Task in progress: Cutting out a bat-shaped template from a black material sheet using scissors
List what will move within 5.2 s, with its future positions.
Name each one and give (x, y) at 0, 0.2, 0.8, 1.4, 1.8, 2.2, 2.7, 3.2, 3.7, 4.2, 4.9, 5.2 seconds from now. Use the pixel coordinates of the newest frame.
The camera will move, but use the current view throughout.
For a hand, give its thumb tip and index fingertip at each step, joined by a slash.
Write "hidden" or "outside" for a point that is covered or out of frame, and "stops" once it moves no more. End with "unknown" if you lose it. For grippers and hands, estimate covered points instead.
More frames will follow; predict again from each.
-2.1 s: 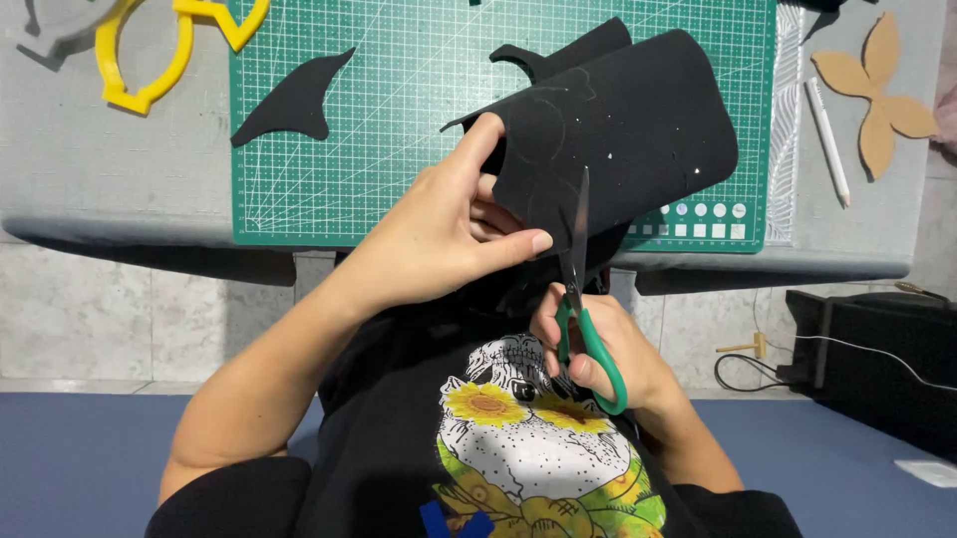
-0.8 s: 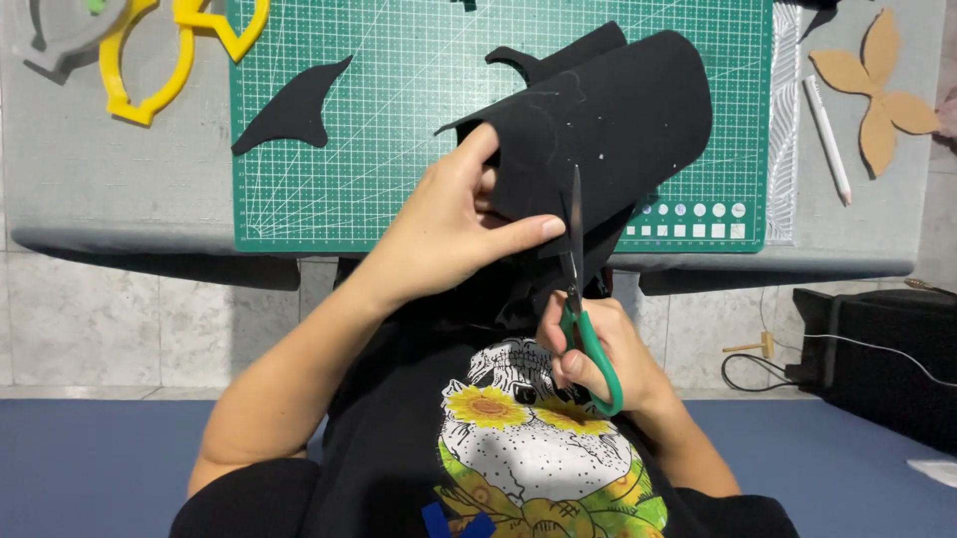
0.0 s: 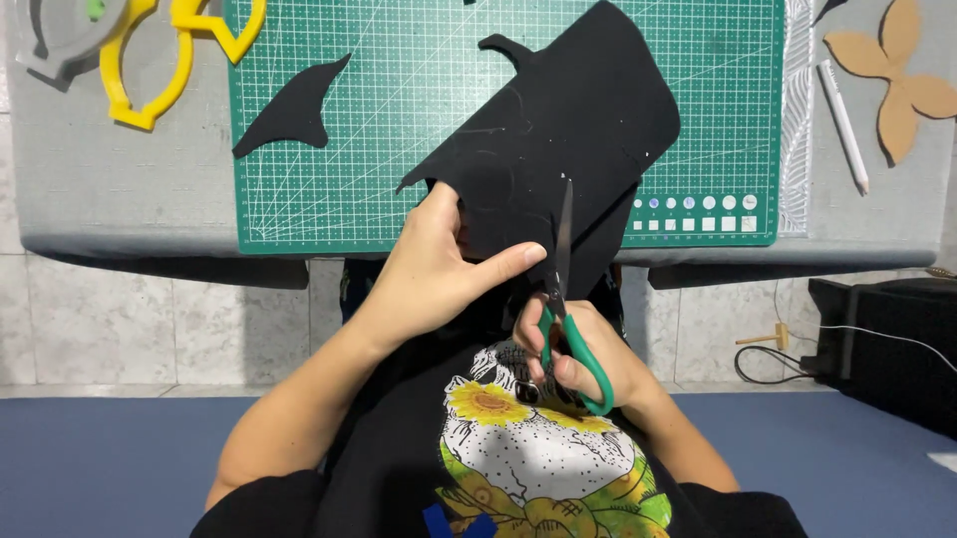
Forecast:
green-handled scissors: (556, 296) (558, 297) (557, 298) (561, 302) (563, 307) (565, 306) (570, 310) (579, 310) (582, 315) (588, 316) (599, 312) (600, 310)
large black material sheet: (561, 142) (557, 139) (549, 139) (557, 148) (561, 153) (573, 156) (581, 163) (585, 165) (596, 178) (607, 187) (628, 193) (629, 196)
left hand: (510, 257)/(478, 202) (520, 251)/(488, 203) (530, 252)/(501, 195) (530, 262)/(512, 204) (517, 269)/(499, 204) (518, 270)/(495, 221) (528, 271)/(495, 220) (526, 267)/(477, 213) (554, 280)/(478, 224) (558, 287)/(493, 230) (568, 278)/(567, 158) (571, 284)/(567, 176)
right hand: (555, 377)/(533, 356) (560, 370)/(528, 358) (561, 362)/(532, 360) (573, 368)/(531, 360) (559, 373)/(545, 371) (565, 376)/(540, 357) (571, 385)/(560, 375) (577, 387)/(570, 378) (592, 387)/(577, 371) (595, 395)/(595, 377) (613, 394)/(588, 365) (613, 396)/(600, 367)

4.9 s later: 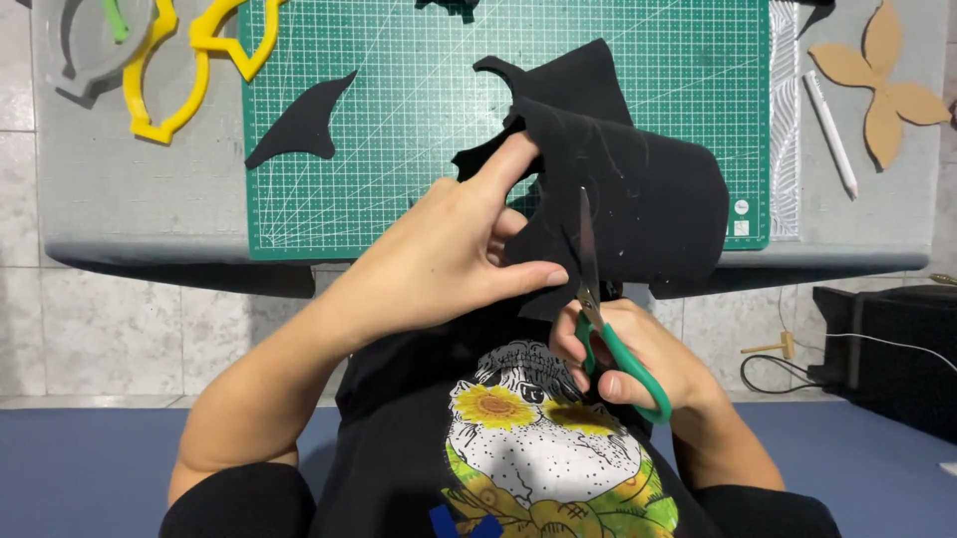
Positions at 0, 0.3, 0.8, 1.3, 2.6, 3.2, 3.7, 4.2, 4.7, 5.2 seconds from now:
green-handled scissors: (592, 309) (593, 308) (601, 308) (606, 309) (586, 322) (589, 323) (589, 324) (592, 315) (572, 305) (584, 312)
large black material sheet: (616, 194) (618, 196) (625, 204) (627, 206) (611, 182) (620, 188) (616, 190) (610, 169) (574, 155) (581, 163)
left hand: (561, 276)/(558, 162) (564, 282)/(558, 178) (565, 290)/(569, 183) (567, 295)/(589, 156) (560, 275)/(529, 215) (569, 283)/(543, 214) (564, 286)/(545, 191) (588, 245)/(578, 156) (554, 252)/(520, 188) (562, 262)/(532, 178)
right hand: (605, 385)/(584, 363) (605, 387)/(595, 365) (614, 394)/(615, 368) (617, 397)/(623, 370) (588, 396)/(575, 384) (579, 393)/(566, 379) (564, 386)/(568, 385) (569, 380)/(566, 372) (569, 375)/(545, 365) (575, 379)/(565, 365)

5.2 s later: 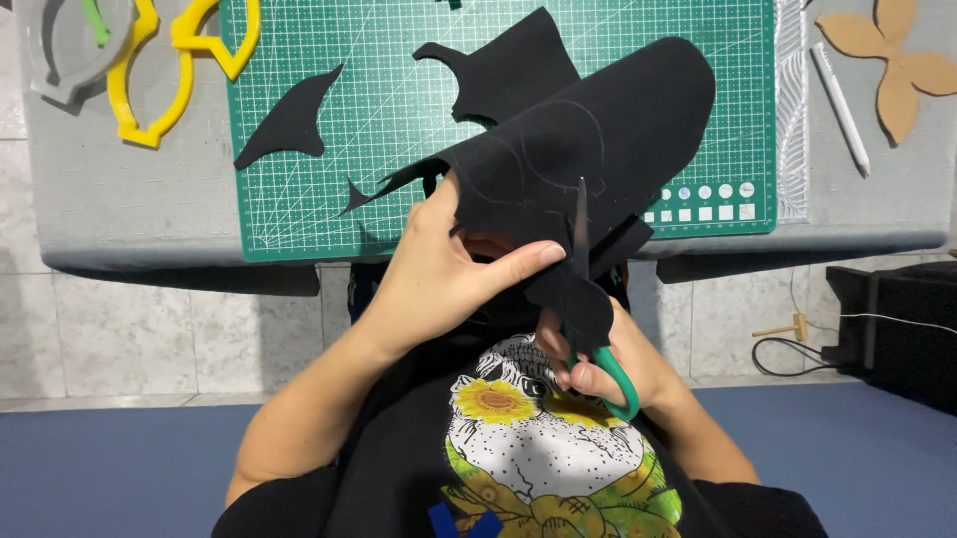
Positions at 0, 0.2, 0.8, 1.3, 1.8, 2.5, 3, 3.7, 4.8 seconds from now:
large black material sheet: (571, 149) (566, 143) (559, 143) (559, 147) (569, 153) (576, 167) (585, 176) (592, 183) (603, 197)
left hand: (553, 255)/(521, 167) (556, 248)/(517, 171) (552, 249)/(516, 187) (549, 248)/(516, 183) (550, 264)/(522, 196) (543, 268)/(516, 193) (543, 275)/(506, 218) (548, 296)/(493, 241) (549, 305)/(501, 232)
right hand: (571, 374)/(563, 358) (570, 371)/(549, 356) (571, 365)/(548, 354) (566, 363)/(554, 359) (578, 369)/(556, 355) (585, 374)/(567, 372) (580, 381)/(573, 379) (596, 388)/(586, 365) (623, 388)/(622, 356)

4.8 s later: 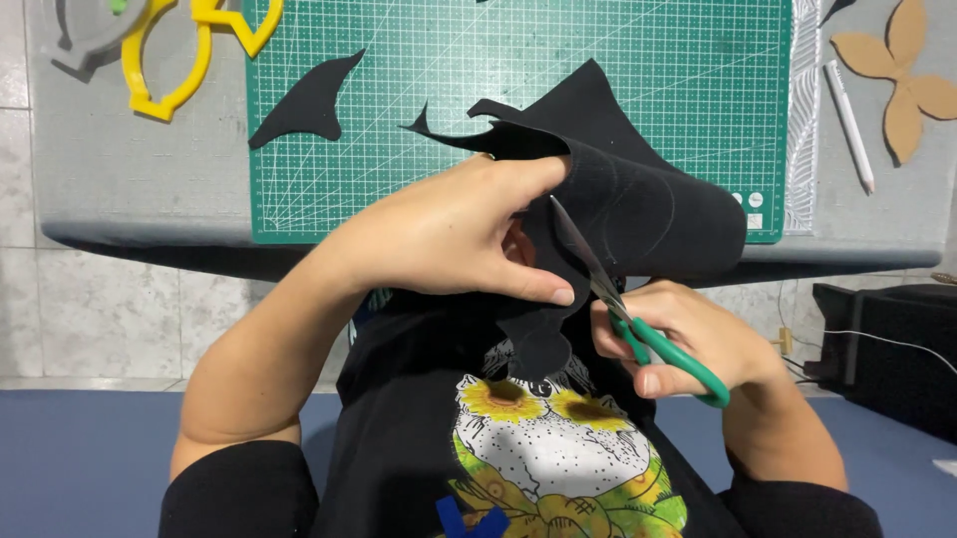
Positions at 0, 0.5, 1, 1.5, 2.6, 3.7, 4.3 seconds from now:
green-handled scissors: (613, 299) (614, 298) (625, 287) (635, 281) (611, 306) (614, 310) (601, 307)
large black material sheet: (628, 197) (625, 198) (636, 187) (645, 184) (636, 176) (642, 186) (635, 175)
left hand: (567, 302)/(523, 227) (561, 301)/(531, 223) (561, 278)/(532, 196) (556, 265)/(546, 188) (581, 260)/(538, 203) (570, 283)/(554, 213) (574, 275)/(591, 170)
right hand: (640, 386)/(633, 357) (636, 387)/(641, 355) (644, 381)/(653, 345) (651, 371)/(666, 336) (612, 381)/(591, 390) (637, 394)/(621, 368) (577, 381)/(573, 402)

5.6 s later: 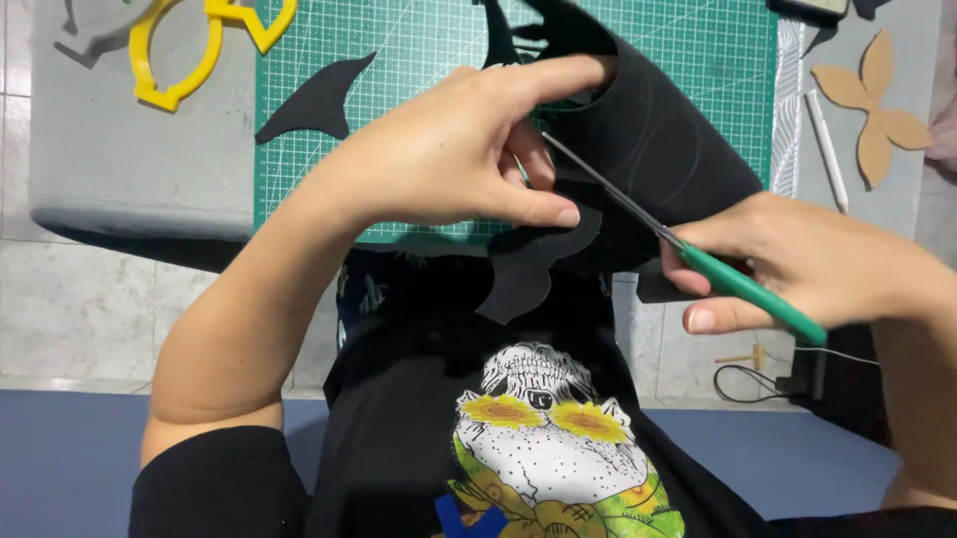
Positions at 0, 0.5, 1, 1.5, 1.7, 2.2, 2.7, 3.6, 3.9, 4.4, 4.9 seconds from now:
green-handled scissors: (667, 236) (671, 223) (675, 220) (675, 206) (668, 200) (648, 179) (692, 53) (757, 106) (772, 139) (621, 282) (625, 268)
large black material sheet: (658, 152) (645, 144) (644, 142) (612, 165) (607, 162) (579, 195) (576, 208) (574, 115) stops
black cut-out piece with traced outline: hidden hidden hidden hidden hidden hidden (569, 115) (625, 106) (612, 128) (612, 144) (630, 113)
left hand: (571, 225)/(609, 73) (570, 217)/(601, 68) (568, 220)/(599, 72) (591, 172)/(612, 57) (599, 168)/(601, 43) (589, 165)/(610, 11) (572, 149)/outside (615, 158)/(600, 163) (610, 170)/(601, 175) (609, 175)/(606, 178) (620, 203)/(595, 213)
right hand: (680, 330)/(714, 295) (687, 318)/(726, 279) (689, 315)/(733, 274) (679, 297)/(708, 268) (675, 293)/(699, 263) (656, 275)/(685, 238) (615, 146)/(637, 138) (645, 178)/(659, 174) (686, 207)/(667, 210) (601, 362)/(591, 338) (601, 343)/(593, 321)

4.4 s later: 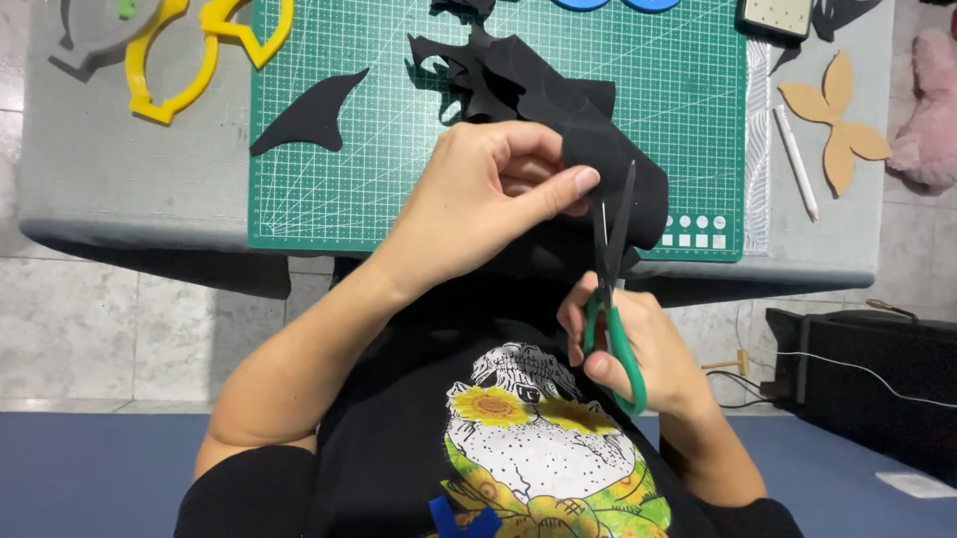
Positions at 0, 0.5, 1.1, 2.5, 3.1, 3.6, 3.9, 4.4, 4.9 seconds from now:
green-handled scissors: (607, 284) (610, 271) (612, 271) (621, 271) (619, 271) (624, 269) stops
black cut-out piece with traced outline: (595, 152) (611, 124) (615, 128) (614, 199) (609, 191) (608, 165) (609, 162) (615, 156) (628, 156)
left hand: (594, 182)/(591, 185) (604, 208)/(581, 218) (606, 213)/(586, 222) (621, 232)/(594, 256) (610, 230)/(586, 246) (621, 231)/(597, 173) (624, 228)/(602, 137) (620, 229)/(576, 99) (627, 228)/(599, 95)
right hand: (590, 360)/(580, 340) (590, 341)/(581, 323) (580, 341)/(584, 328) (592, 359)/(566, 324) (593, 356)/(579, 335) (599, 353)/(578, 325) (608, 355)/(584, 328) (598, 356)/(588, 340) (612, 353)/(585, 323)

